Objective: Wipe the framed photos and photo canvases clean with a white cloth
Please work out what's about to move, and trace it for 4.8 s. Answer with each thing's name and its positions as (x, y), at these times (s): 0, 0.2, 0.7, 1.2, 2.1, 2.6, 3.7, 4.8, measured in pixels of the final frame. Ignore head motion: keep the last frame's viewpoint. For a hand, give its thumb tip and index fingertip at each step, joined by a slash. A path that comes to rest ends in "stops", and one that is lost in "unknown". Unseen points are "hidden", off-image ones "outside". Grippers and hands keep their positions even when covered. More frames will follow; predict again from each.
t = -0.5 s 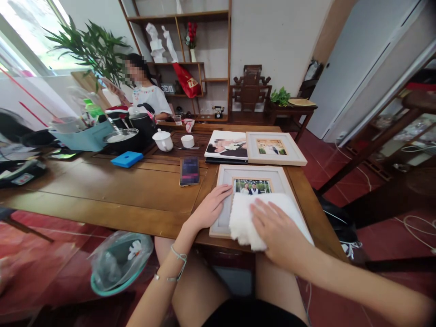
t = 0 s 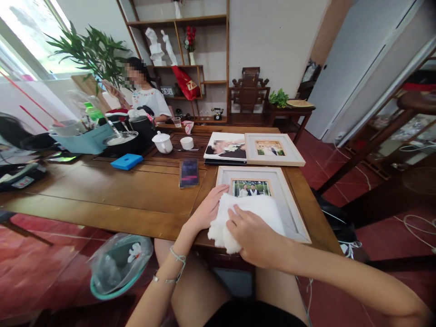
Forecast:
white cloth: (244, 220) (253, 229) (269, 170) (257, 176) (275, 176) (260, 229) (278, 217) (282, 179)
right hand: (241, 243)/(230, 227) (267, 253)/(240, 236) (267, 180)/(255, 168) (268, 189)/(245, 182) (276, 189)/(264, 174) (272, 254)/(245, 229) (290, 227)/(267, 228) (295, 190)/(274, 183)

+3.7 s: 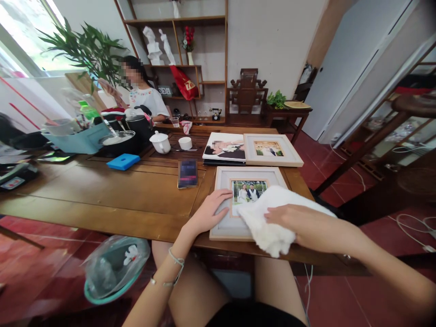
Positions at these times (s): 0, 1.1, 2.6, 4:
white cloth: (278, 217) (281, 179) (267, 198) (279, 184)
right hand: (290, 228)/(267, 229) (294, 191)/(273, 184) (271, 213)/(258, 196) (288, 198)/(271, 185)

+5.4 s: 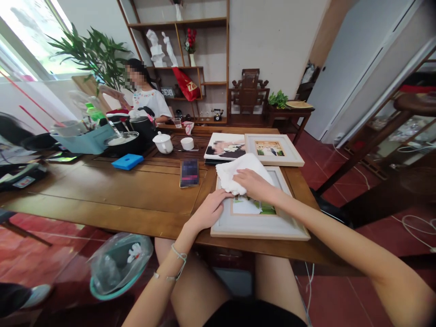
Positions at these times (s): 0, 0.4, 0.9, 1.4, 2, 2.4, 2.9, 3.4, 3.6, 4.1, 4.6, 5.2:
white cloth: (242, 174) (285, 183) (275, 187) (274, 200) (265, 172) (276, 221) (269, 174) (273, 216) (264, 222) (270, 170) (262, 222) (264, 211)
right hand: (246, 186)/(234, 184) (288, 199)/(271, 191) (273, 200)/(262, 191) (273, 220)/(258, 202) (265, 185)/(253, 168) (283, 240)/(265, 229) (270, 185)/(258, 172) (277, 231)/(262, 228) (268, 241)/(253, 229) (268, 182)/(259, 172) (268, 242)/(252, 228) (263, 231)/(255, 219)

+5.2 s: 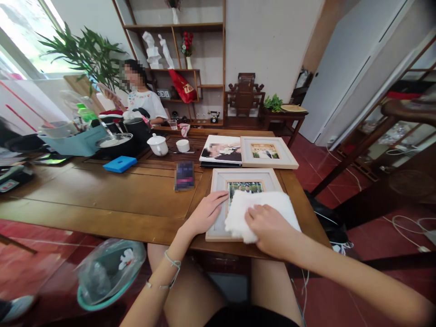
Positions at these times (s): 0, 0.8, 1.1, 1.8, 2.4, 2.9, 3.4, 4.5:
white cloth: (259, 214) (247, 214) (253, 219) (266, 179) (265, 188) (234, 177) (273, 179) (274, 217)
right hand: (258, 234)/(250, 223) (241, 235)/(236, 226) (257, 239)/(242, 229) (264, 192)/(252, 181) (269, 202)/(250, 185) (241, 191)/(220, 181) (280, 193)/(259, 182) (285, 233)/(260, 221)

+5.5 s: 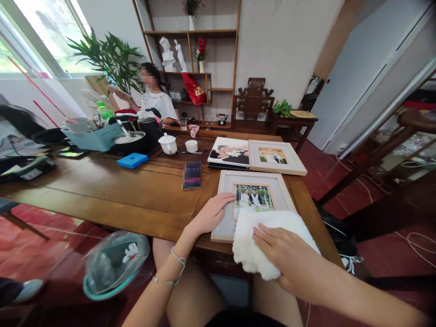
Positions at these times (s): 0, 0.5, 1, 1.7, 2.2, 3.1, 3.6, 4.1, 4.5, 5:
white cloth: (270, 242) (272, 179) (262, 231) (264, 227) (256, 213) (245, 175) (275, 187) (265, 219) (268, 188) (275, 199)
right hand: (279, 268)/(251, 239) (270, 191)/(260, 177) (276, 254)/(246, 230) (277, 249)/(248, 224) (253, 231)/(244, 212) (256, 187)/(236, 177) (286, 192)/(268, 195) (269, 237)/(250, 223) (267, 201)/(253, 185) (283, 222)/(260, 206)

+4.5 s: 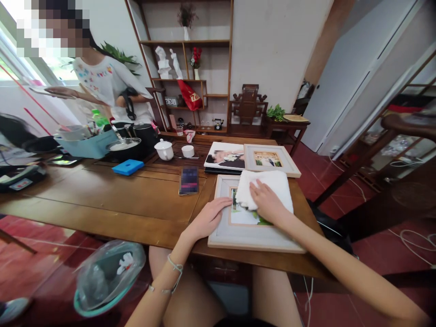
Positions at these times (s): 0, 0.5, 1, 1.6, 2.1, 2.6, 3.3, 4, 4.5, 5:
white cloth: (264, 191) (271, 201) (276, 197) (271, 190) (268, 233) (268, 186) (258, 218) (259, 241) (273, 185) (256, 241)
right hand: (263, 204)/(250, 188) (279, 224)/(256, 209) (274, 211)/(263, 197) (268, 204)/(258, 187) (272, 258)/(249, 230) (267, 199)/(255, 182) (265, 237)/(244, 216) (277, 262)/(255, 251) (270, 196)/(262, 181) (262, 264)/(245, 254)

